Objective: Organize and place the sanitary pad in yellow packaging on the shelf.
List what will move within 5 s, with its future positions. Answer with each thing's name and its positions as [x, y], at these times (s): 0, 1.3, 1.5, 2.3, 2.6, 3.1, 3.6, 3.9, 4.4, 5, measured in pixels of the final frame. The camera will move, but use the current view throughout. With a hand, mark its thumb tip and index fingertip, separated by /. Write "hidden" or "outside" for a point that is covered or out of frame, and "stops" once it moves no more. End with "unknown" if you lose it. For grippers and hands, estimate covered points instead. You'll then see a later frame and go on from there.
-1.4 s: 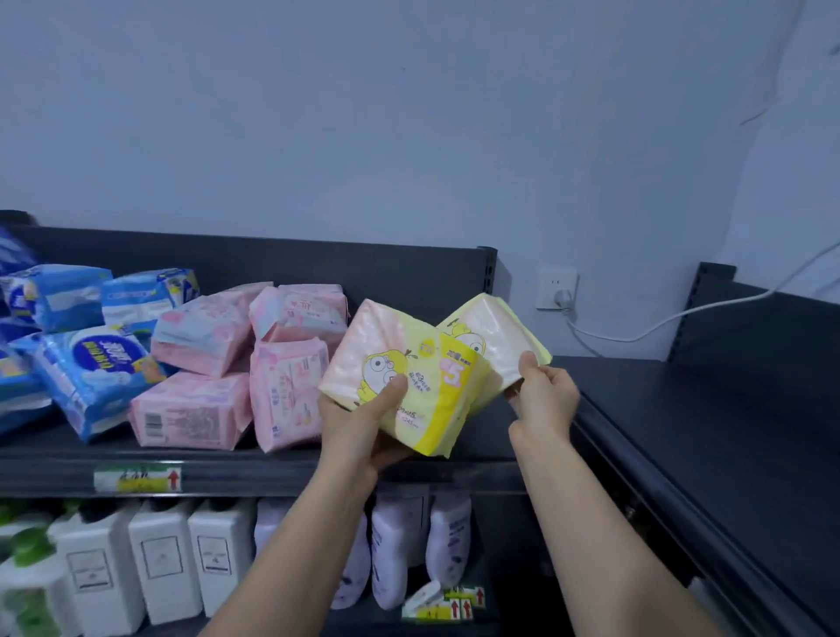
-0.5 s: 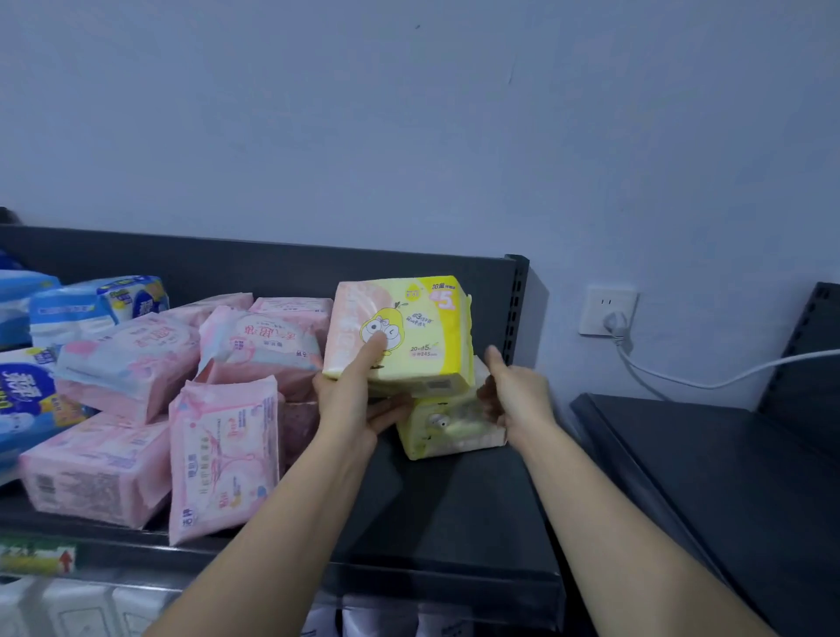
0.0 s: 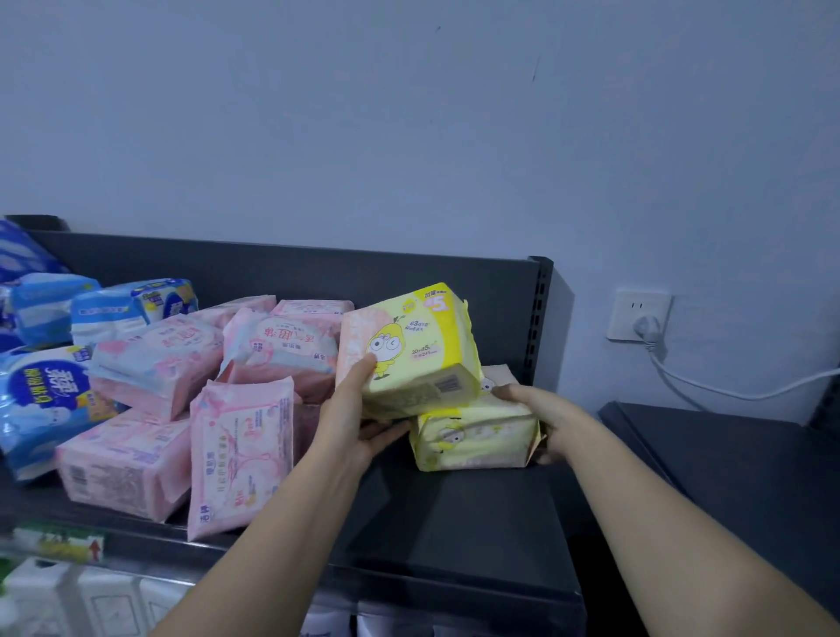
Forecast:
yellow sanitary pad pack: [409, 352] [426, 434] [434, 449] [445, 458] [448, 461] [456, 458] [462, 456] [459, 442] [632, 561] hidden
yellow sanitary pad pack: [475, 428] [485, 359] [455, 357] [439, 372] [445, 372] [470, 371] [466, 370] [474, 346] [687, 401] hidden
left hand: [382, 357]/[377, 373] [409, 444]/[387, 411] [422, 468]/[380, 416] [424, 476]/[397, 410] [402, 343]/[399, 369] [435, 359]/[443, 387] [442, 484]/[422, 366] [425, 450]/[436, 351] [567, 565]/[606, 389] unknown
right hand: [483, 396]/[494, 411] [504, 364]/[512, 343] [461, 386]/[478, 341] [482, 338]/[470, 342] [464, 488]/[491, 365] [480, 481]/[518, 376] [483, 459]/[506, 377] [477, 449]/[523, 360] [665, 598]/[801, 432] unknown

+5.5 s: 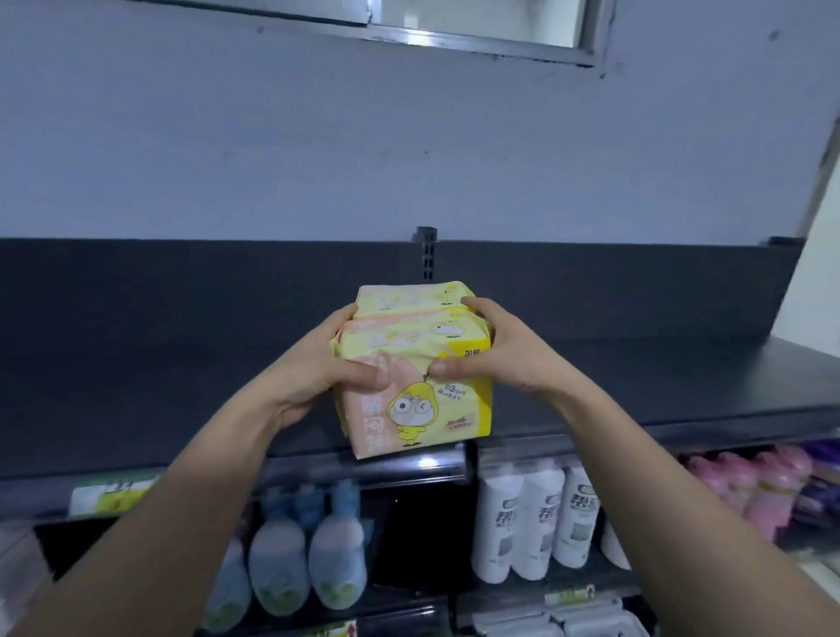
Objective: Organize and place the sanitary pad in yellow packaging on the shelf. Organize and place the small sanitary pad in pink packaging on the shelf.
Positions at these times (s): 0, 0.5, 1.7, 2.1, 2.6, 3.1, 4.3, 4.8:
yellow sanitary pad pack: [415, 386] [631, 367] outside [825, 347] [825, 336] [834, 337] hidden hidden
yellow sanitary pad pack: [415, 298] [639, 293] outside [817, 299] [819, 293] [830, 294] hidden hidden
left hand: [387, 395]/[389, 315] [621, 357]/[612, 304] outside/[827, 317] [839, 337]/[767, 300] [839, 334]/[790, 308] outside/[794, 321] [836, 499]/[774, 456] unknown
right hand: [433, 377]/[457, 300] [656, 356]/[672, 302] outside outside/[837, 306] outside/[819, 308] outside/[828, 308] [814, 453]/[755, 403] outside

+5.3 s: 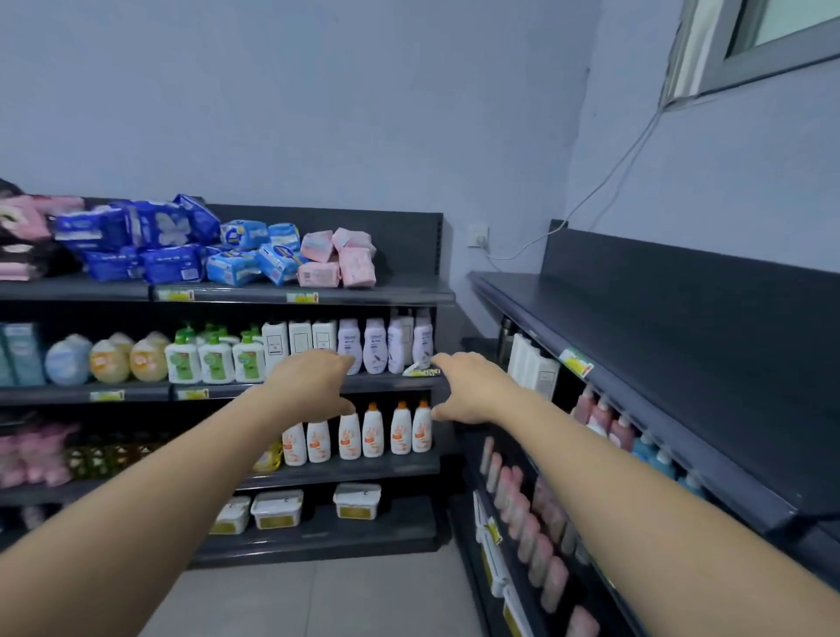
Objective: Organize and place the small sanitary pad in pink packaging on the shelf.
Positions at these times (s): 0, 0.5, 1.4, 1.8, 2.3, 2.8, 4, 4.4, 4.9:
small pink sanitary pad pack: [319, 273] [319, 273] [319, 273] [319, 273] [328, 265] [332, 269] [322, 260] [317, 259] [343, 256]
small pink sanitary pad pack: [356, 267] [356, 267] [356, 267] [356, 267] [358, 263] [361, 259] [354, 273] [352, 271] [383, 256]
left hand: [358, 403]/[350, 359] [348, 325]/[339, 300] [324, 280]/[320, 268] [324, 282]/[321, 264] [334, 264]/[324, 256] [336, 274]/[323, 259] [324, 256]/[300, 258] [325, 261]/[304, 258] [348, 260]/[330, 250]
right hand: [430, 411]/[432, 362] [399, 323]/[397, 294] [353, 278]/[357, 265] [354, 274]/[351, 245] [351, 262]/[358, 244] [355, 262]/[367, 243] [351, 278]/[364, 267] [349, 274]/[365, 257] [383, 254]/[399, 253]

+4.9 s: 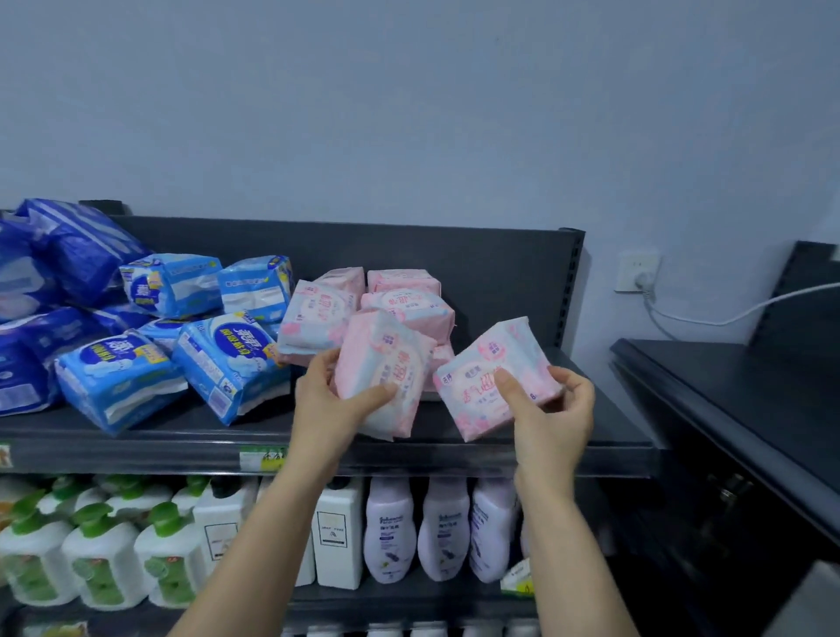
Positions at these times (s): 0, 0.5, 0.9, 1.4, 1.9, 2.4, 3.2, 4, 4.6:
small pink sanitary pad pack: [385, 373] [497, 404] [721, 505] hidden hidden hidden hidden hidden hidden
small pink sanitary pad pack: [497, 377] [656, 403] outside hidden hidden hidden hidden hidden hidden
left hand: [397, 387]/[351, 349] [495, 395]/[446, 351] [710, 494]/[658, 430] unknown
right hand: [498, 375]/[542, 370] [645, 413]/[720, 412] outside unknown

